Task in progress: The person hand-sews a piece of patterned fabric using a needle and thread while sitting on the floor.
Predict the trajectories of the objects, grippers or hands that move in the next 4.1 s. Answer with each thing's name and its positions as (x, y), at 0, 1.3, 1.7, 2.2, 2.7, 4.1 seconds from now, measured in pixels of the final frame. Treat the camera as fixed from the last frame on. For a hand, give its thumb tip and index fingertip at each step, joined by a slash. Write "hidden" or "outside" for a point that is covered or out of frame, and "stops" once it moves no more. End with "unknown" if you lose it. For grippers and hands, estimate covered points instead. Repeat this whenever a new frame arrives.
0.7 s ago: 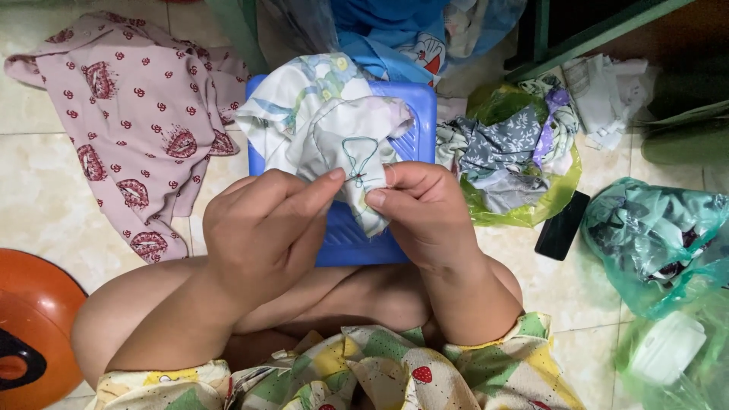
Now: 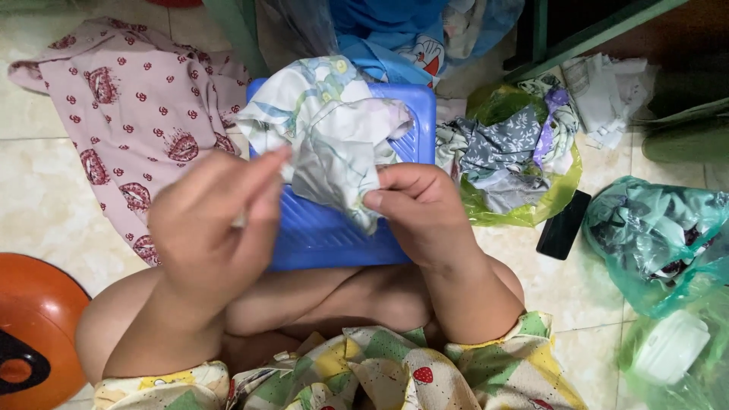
white patterned fabric: (328, 134) (317, 140) (321, 129) (323, 130) (320, 131) (401, 213)
white-handled seam ripper: (239, 220) (199, 150) (49, 135) (150, 133) (102, 106) (373, 166)
left hand: (273, 175)/(284, 150) (234, 156)/(233, 153) (110, 138)/(94, 130) (197, 151)/(198, 140) (143, 96)/(147, 98) (393, 187)/(394, 199)
right hand: (373, 202)/(365, 188) (363, 210)/(361, 209) (367, 166)/(364, 167) (369, 155)/(365, 152) (367, 154)/(365, 158) (419, 170)/(416, 128)

